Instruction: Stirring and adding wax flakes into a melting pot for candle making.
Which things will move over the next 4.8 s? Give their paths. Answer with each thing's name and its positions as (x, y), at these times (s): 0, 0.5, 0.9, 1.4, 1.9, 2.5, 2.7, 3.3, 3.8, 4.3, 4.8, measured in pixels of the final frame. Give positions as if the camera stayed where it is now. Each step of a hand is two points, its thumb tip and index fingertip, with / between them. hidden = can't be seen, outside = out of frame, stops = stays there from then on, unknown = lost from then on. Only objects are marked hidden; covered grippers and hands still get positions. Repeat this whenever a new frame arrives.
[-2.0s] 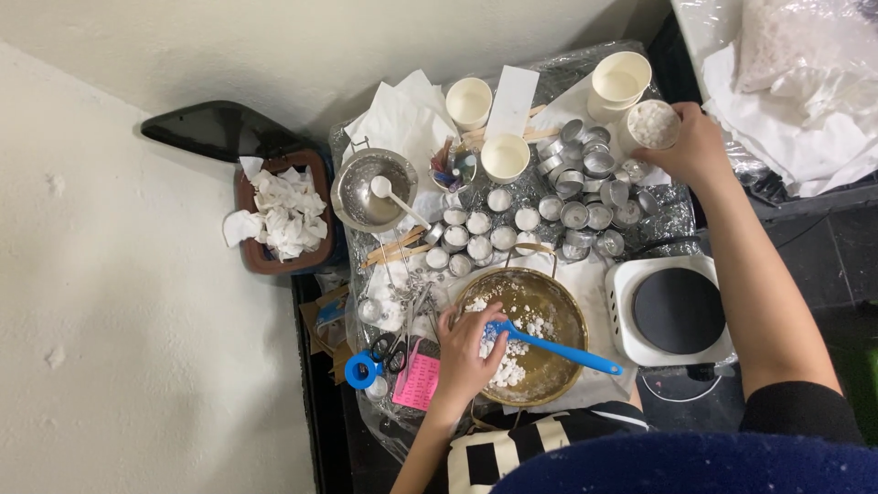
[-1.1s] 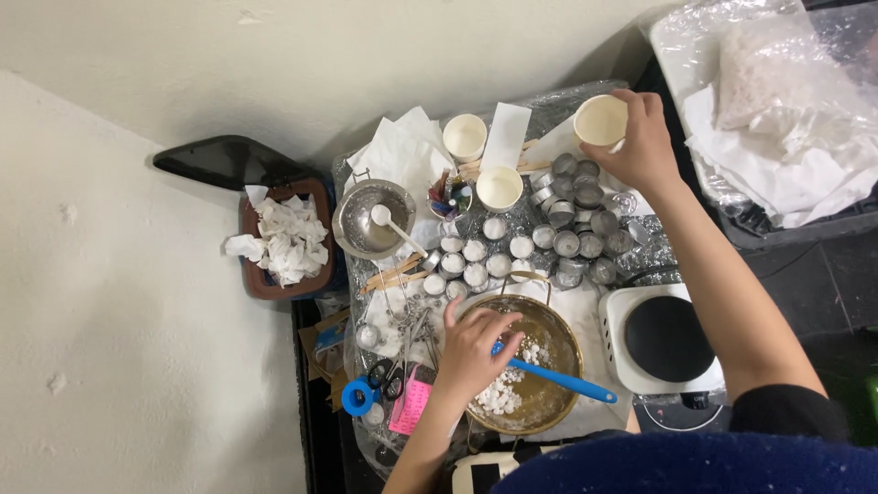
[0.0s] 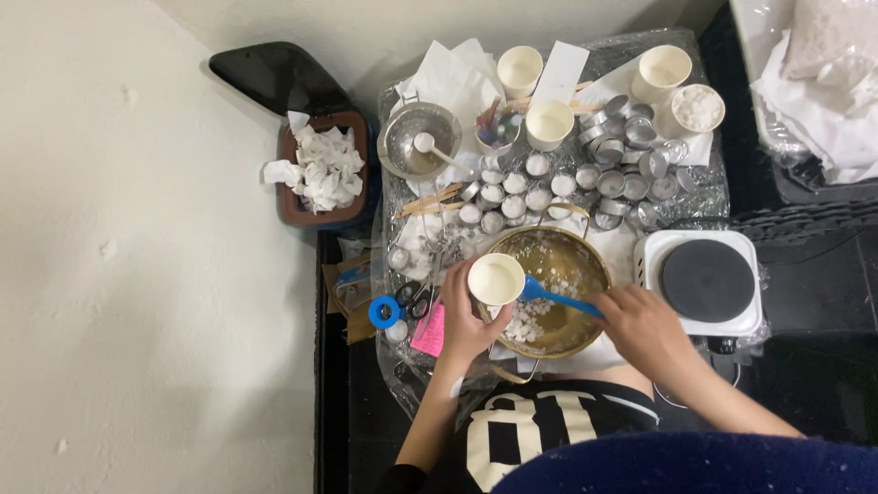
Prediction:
white paper cup: (495, 280) (483, 284) (482, 283) (479, 276) (480, 272) (469, 267) (477, 267) (493, 267) (527, 282) (508, 271) (513, 270)
blue spatula: (565, 301) (609, 265) (511, 146) (455, 153) (459, 141) stops
long white spoon: (446, 158) (446, 158) (446, 158) (446, 158) (458, 152) (590, 291) (567, 297) (585, 328) (621, 311) (617, 307) (626, 340)
left hand: (510, 302)/(473, 259) (497, 305)/(459, 266) (495, 307)/(457, 268) (489, 298)/(452, 259) (492, 296)/(455, 257) (487, 288)/(448, 253) (494, 290)/(460, 252) (511, 291)/(480, 256) (535, 316)/(504, 260) (525, 296)/(490, 253) (528, 290)/(491, 251)
right hand: (597, 325)/(593, 299) (662, 291)/(654, 268) (554, 164)/(549, 147) (488, 149)/(470, 140) (466, 150)/(460, 146) (622, 307)/(611, 299) (599, 311)/(588, 300) (618, 333)/(604, 325) (676, 328)/(664, 322) (654, 332)/(646, 321) (658, 357)/(651, 351)

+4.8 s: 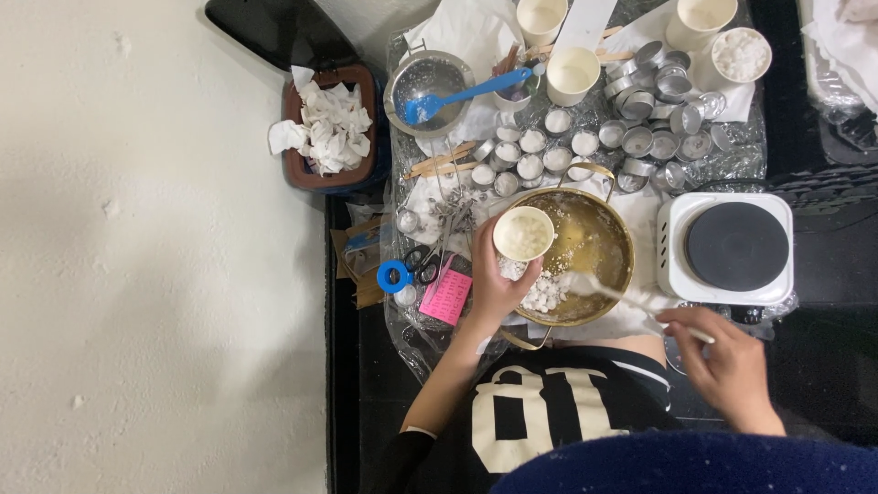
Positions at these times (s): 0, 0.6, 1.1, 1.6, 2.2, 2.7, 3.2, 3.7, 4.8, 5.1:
white paper cup: (524, 235) (525, 237) (546, 247) (520, 238) (515, 234) (528, 243) (509, 234) (496, 229) (518, 230) (525, 232)
long white spoon: (641, 307) (596, 298) (622, 287) (612, 249) (595, 300) (644, 277) (630, 259) (609, 288) (630, 307) (595, 313)
left hand: (539, 256)/(502, 215) (545, 262)/(506, 221) (551, 277)/(521, 225) (536, 261)/(504, 218) (530, 261)/(500, 216) (537, 272)/(504, 223) (531, 260)/(495, 218) (514, 252)/(478, 211) (539, 250)/(501, 215) (548, 254)/(503, 215)
right hand: (673, 325)/(666, 319) (628, 319)/(613, 305) (678, 324)/(663, 315) (648, 284)/(637, 267) (633, 314)/(613, 303) (702, 314)/(683, 298) (674, 290)/(668, 271) (634, 311)/(621, 297) (677, 335)/(662, 317) (629, 333)/(611, 320)

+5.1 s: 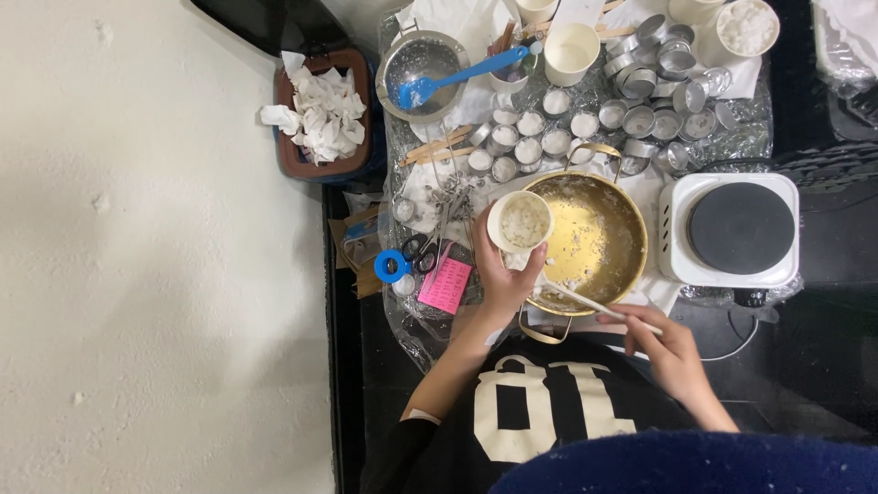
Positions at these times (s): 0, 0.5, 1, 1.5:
white paper cup: (520, 222) (494, 229) (544, 239) (498, 226)
long white spoon: (593, 303) (631, 270) (653, 266) (588, 262)
left hand: (544, 245)/(498, 205) (518, 251)/(474, 214) (552, 269)/(524, 217) (516, 248)/(479, 207)
right hand: (628, 322)/(610, 310) (681, 301)/(661, 286) (698, 313)/(683, 298) (623, 282)/(609, 263)

